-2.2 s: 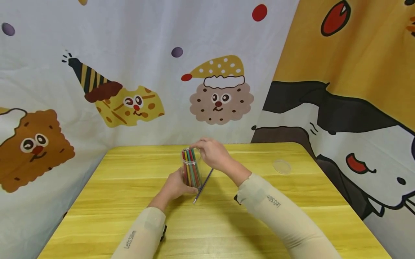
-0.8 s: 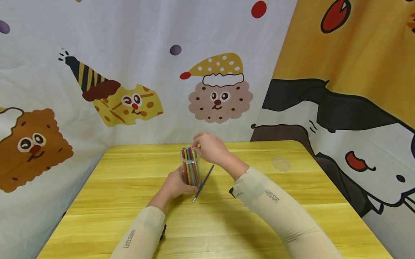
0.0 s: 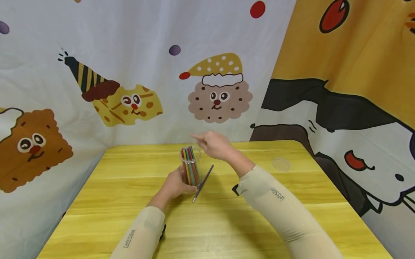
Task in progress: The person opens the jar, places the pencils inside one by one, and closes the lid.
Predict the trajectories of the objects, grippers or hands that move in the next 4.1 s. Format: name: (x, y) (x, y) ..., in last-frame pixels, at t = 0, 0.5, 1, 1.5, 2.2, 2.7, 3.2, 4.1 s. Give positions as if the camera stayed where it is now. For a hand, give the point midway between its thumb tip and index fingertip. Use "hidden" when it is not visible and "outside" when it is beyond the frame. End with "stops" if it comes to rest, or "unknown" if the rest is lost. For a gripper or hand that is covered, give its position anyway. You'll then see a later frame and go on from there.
dark blue pencil: (203, 183) (202, 184) (227, 183) (222, 160) (190, 153) (191, 166) hidden hidden
right hand: (194, 141) (209, 174) (218, 172) (218, 140) (189, 140) (188, 150) (188, 150) (205, 143)

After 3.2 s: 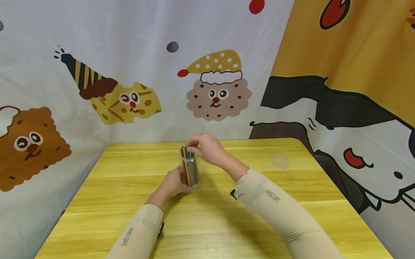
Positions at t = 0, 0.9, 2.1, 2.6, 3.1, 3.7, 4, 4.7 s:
clear round plastic lid: (279, 162) (279, 162) (277, 159) (265, 152) (196, 144) (189, 153) stops
right hand: (187, 148) (204, 141) (276, 159) (260, 151) (196, 143) (188, 152) (189, 154) (188, 156)

